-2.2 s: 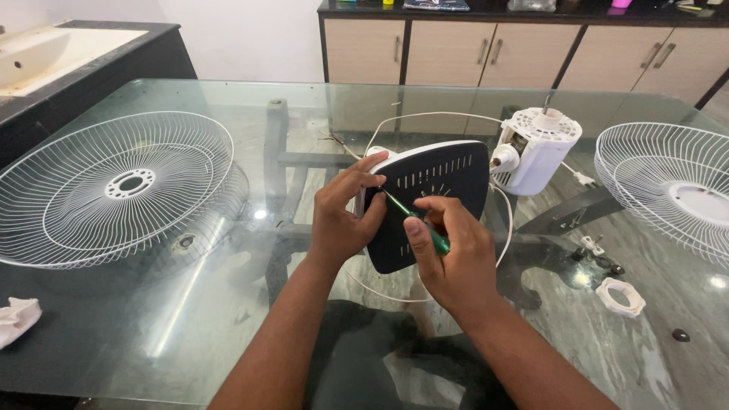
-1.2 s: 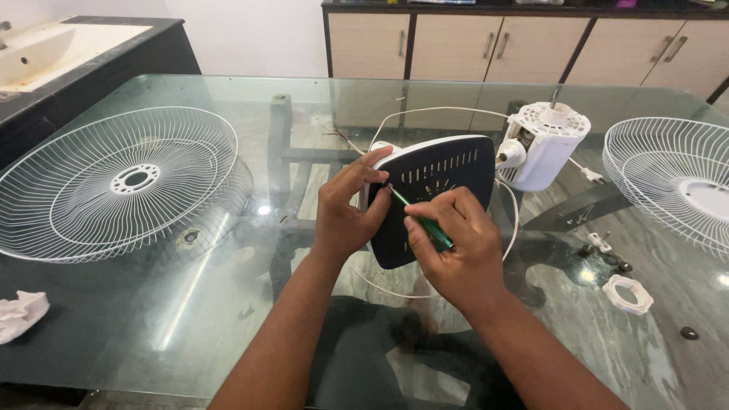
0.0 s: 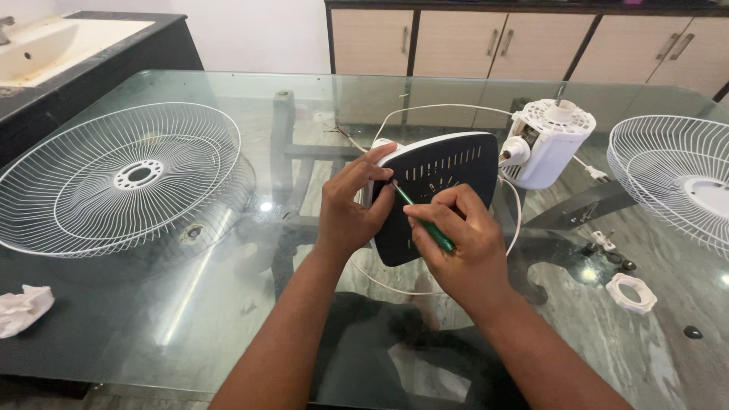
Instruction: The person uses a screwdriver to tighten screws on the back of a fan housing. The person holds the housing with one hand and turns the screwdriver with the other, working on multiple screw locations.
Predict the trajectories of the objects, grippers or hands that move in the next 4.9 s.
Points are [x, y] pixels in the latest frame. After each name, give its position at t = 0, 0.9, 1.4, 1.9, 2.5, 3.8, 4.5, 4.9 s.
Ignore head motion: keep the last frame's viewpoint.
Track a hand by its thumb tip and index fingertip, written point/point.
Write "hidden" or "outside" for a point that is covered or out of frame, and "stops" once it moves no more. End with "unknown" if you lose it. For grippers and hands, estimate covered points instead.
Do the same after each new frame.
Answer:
green-handled screwdriver: [425, 219] [427, 221] [430, 217] [427, 216] [429, 219] [432, 219] [439, 214] [438, 214]
right hand: [412, 224]/[410, 207] [411, 223]/[416, 205] [413, 218]/[418, 201] [414, 218]/[426, 199] [413, 220]/[417, 206] [415, 214]/[423, 208] [426, 212]/[434, 204] [427, 213]/[438, 196]

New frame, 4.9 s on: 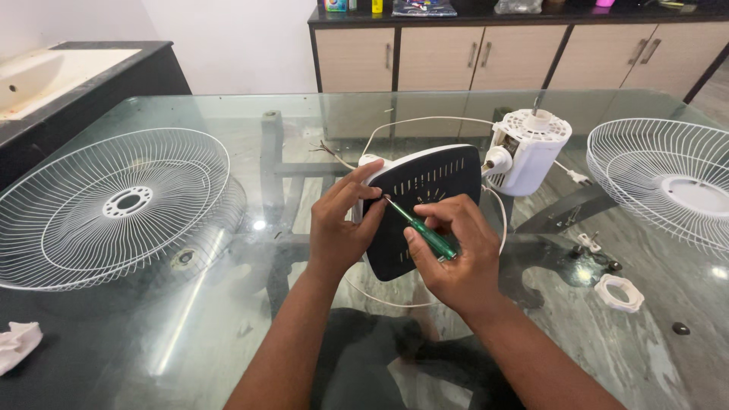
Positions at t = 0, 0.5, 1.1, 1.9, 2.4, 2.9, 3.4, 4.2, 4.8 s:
white fan base housing with black bottom plate: [420, 210] [418, 209] [420, 208] [420, 201] [420, 201] [420, 201] [420, 201] [420, 201] [435, 203]
green-handled screwdriver: [421, 229] [433, 219] [455, 207] [467, 196] [465, 202] [465, 207] [465, 211] [461, 192] [675, 233]
small black rubber foot with screw: [384, 197] [387, 194] [387, 189] [434, 213] [430, 211] [422, 210] [428, 214] [445, 213] [671, 225]
left hand: [384, 200]/[374, 196] [389, 199]/[380, 188] [388, 192]/[385, 179] [431, 217]/[423, 208] [428, 216]/[418, 205] [422, 214]/[410, 207] [424, 217]/[410, 211] [427, 220]/[417, 207] [384, 191]/[381, 186]
right hand: [411, 229]/[420, 212] [423, 216]/[431, 208] [435, 217]/[425, 196] [422, 223]/[434, 207] [425, 220]/[434, 211] [427, 222]/[432, 213] [425, 224]/[432, 216] [426, 221]/[437, 221] [648, 234]/[654, 230]

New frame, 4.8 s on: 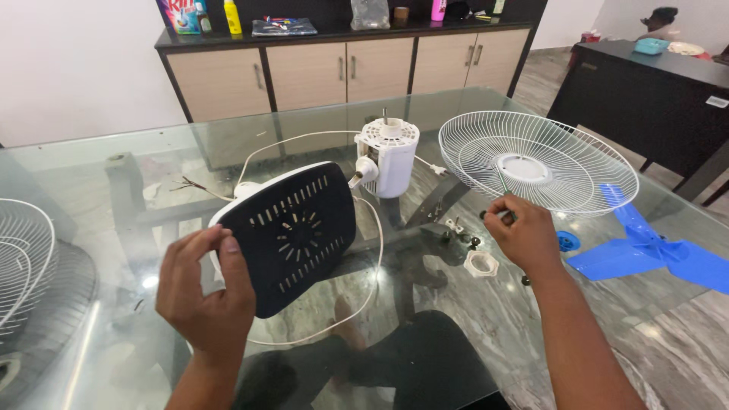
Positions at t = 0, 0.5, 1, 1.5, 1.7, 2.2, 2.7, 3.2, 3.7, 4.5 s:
white fan base housing with black bottom plate: [287, 236] [284, 239] [281, 241] [273, 241] [260, 246] [258, 244] [278, 247] [275, 257] stops
green-handled screwdriver: [506, 211] [503, 219] [502, 220] [519, 206] [497, 201] [361, 201] [390, 187] [385, 185] [382, 188] [384, 196]
small black rubber foot with screw: [483, 215] [485, 238] [481, 241] [483, 248] stops
left hand: [225, 236]/[219, 232] [215, 233]/[199, 222] [217, 236]/[180, 215] [200, 232]/[189, 216] [180, 234]/[175, 216] [170, 234]/[154, 217] [207, 246]/[219, 229] [191, 238]/[219, 232] [194, 240]/[221, 236] [218, 249]/[218, 235]
right hand: [488, 215]/[492, 211] [488, 243]/[490, 236] [489, 244]/[487, 235] [497, 224]/[498, 217] [472, 214]/[473, 194] [353, 201]/[349, 178] [381, 185]/[374, 181] [377, 186]/[379, 166] [371, 187]/[385, 161] [363, 198]/[382, 185]

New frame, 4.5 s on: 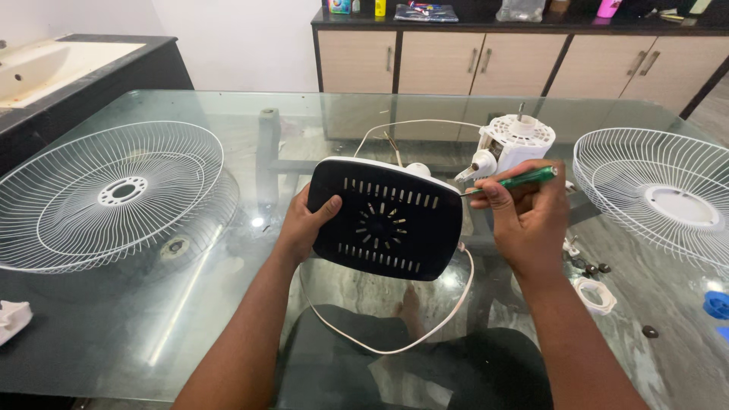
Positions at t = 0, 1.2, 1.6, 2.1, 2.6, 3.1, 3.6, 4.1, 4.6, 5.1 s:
green-handled screwdriver: [513, 182] [516, 178] [518, 177] [516, 179] [505, 184] [467, 194] [429, 217] [432, 208] stops
left hand: [341, 198]/[340, 188] [345, 209]/[338, 184] [343, 209]/[338, 183] [336, 198]/[339, 185] [314, 183]/[344, 190] [337, 201]/[365, 191] [405, 248]/[385, 170] [403, 245]/[385, 181] [371, 225]/[361, 172] [377, 276]/[364, 185]
right hand: [490, 180]/[513, 171] [494, 173]/[517, 168] [502, 168]/[518, 171] [502, 171]/[518, 172] [486, 179]/[502, 171] [453, 198]/[455, 174] [419, 219]/[415, 188] [432, 206]/[418, 197] [445, 201]/[429, 201] [445, 206]/[439, 208]

